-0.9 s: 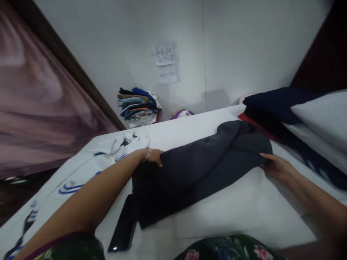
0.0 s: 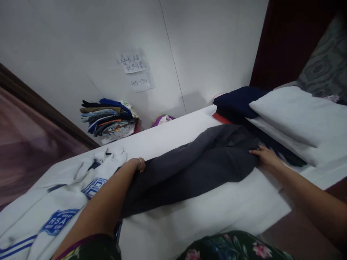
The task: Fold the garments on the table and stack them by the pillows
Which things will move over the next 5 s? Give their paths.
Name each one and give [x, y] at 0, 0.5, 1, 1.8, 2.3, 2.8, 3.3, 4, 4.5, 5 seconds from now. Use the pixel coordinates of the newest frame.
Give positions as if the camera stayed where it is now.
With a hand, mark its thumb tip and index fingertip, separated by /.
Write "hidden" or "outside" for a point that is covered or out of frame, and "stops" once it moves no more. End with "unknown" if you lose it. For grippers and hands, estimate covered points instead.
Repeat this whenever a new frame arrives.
dark gray garment: [192, 168] [186, 170] [188, 169] [197, 167] [197, 166] [197, 169] [190, 172] [186, 173] stops
left hand: [145, 170]/[146, 166] [176, 178]/[177, 164] [159, 184]/[170, 169] [164, 190]/[171, 173] [144, 194]/[149, 178] [142, 191]/[147, 177] [142, 194]/[146, 177] [162, 195]/[167, 186] [161, 201]/[166, 186] [169, 195]/[169, 186]
right hand: [247, 149]/[248, 142] [223, 143]/[214, 134] [226, 150]/[217, 147] [206, 146]/[205, 139] [205, 150]/[206, 143] [206, 152]/[203, 148] [235, 140]/[231, 138] [247, 159]/[236, 152] [246, 162]/[236, 158] [221, 155]/[222, 152]

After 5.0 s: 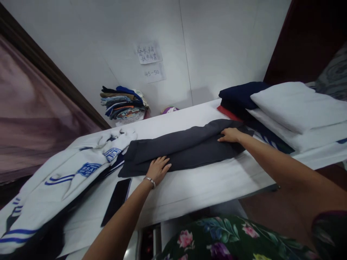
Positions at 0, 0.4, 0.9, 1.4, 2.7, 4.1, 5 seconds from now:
dark gray garment: [185, 149] [185, 150] [185, 150] [194, 150] [196, 159] [194, 154] [189, 152]
left hand: [169, 164]/[170, 159] [175, 160]/[177, 155] [202, 151]/[208, 147] [191, 158]/[190, 155] [152, 202]/[152, 204] [152, 176]/[151, 172] [142, 171]/[150, 171]
right hand: [218, 140]/[220, 138] [224, 148]/[217, 149] [228, 151]/[222, 153] [235, 150]/[231, 149] [243, 157]/[240, 150] [227, 144]/[221, 138] [161, 162]/[155, 158]

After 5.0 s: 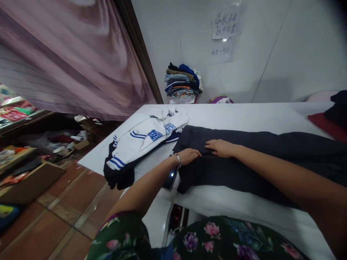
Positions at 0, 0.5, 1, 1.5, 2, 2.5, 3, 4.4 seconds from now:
dark gray garment: [255, 159] [254, 159] [255, 160] [252, 158] [250, 157] [252, 159] [248, 153] [239, 152]
left hand: [196, 155]/[202, 158] [190, 159]/[199, 160] [188, 146]/[188, 143] [194, 150]/[190, 149] [197, 174]/[203, 170] [182, 155]/[187, 149] [187, 141]/[187, 139] [214, 144]/[210, 139]
right hand: [212, 153]/[205, 146] [210, 144]/[203, 140] [214, 131]/[206, 128] [210, 144]/[203, 138] [269, 157]/[258, 149] [330, 178]/[325, 169] [297, 155]/[295, 149] [288, 148]/[285, 142]

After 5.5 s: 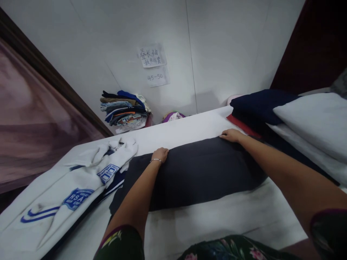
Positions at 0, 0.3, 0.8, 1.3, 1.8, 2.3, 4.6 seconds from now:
dark gray garment: [198, 172] [198, 173] [192, 173] [191, 171] [190, 172] [199, 171] [201, 170]
left hand: [168, 150]/[169, 152] [166, 152]/[167, 149] [166, 159]/[162, 155] [166, 158]/[162, 154] unknown
right hand: [220, 136]/[222, 137] [221, 139]/[225, 139] [223, 138]/[227, 137] [225, 145]/[225, 140] [225, 160]/[225, 151] [210, 156]/[211, 148] [223, 140]/[229, 135]

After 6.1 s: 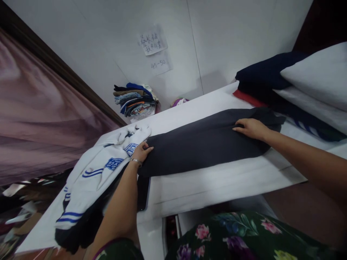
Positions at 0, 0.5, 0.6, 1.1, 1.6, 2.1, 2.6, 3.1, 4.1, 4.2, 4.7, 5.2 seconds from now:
dark gray garment: [206, 143] [208, 142] [207, 140] [204, 141] [206, 145] [207, 145] [208, 145] [204, 145] [199, 143] [199, 143] [214, 142] [209, 143]
left hand: [152, 148]/[148, 149] [156, 146]/[154, 147] [157, 146]/[155, 148] [155, 139]/[151, 139] [155, 137]/[153, 141] [156, 139]/[153, 140] [157, 138]/[153, 140] [184, 139]/[179, 134] [182, 139]/[178, 133] [182, 139]/[178, 133] [185, 139]/[180, 134] [154, 145]/[147, 147]
right hand: [233, 128]/[233, 127] [229, 128]/[230, 125] [230, 128]/[230, 125] [236, 113]/[233, 113] [222, 112]/[222, 110] [222, 115]/[226, 117] [224, 117]/[228, 118] [217, 118]/[217, 117] [234, 123]/[234, 116] [238, 122]/[238, 115] [233, 123]/[232, 118] [212, 144]/[209, 136]

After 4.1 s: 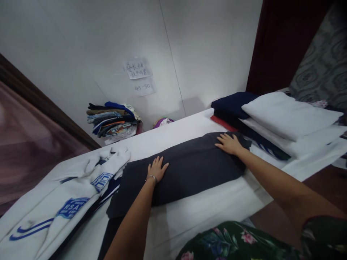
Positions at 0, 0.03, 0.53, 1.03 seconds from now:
dark gray garment: [184, 168] [185, 168] [198, 165] [194, 167]
left hand: [167, 164]/[163, 157] [167, 164]/[163, 157] [170, 164]/[165, 158] [134, 174]/[125, 177]
right hand: [214, 146]/[214, 139] [217, 145]/[217, 138] [213, 146]/[212, 142] [197, 168]/[193, 159]

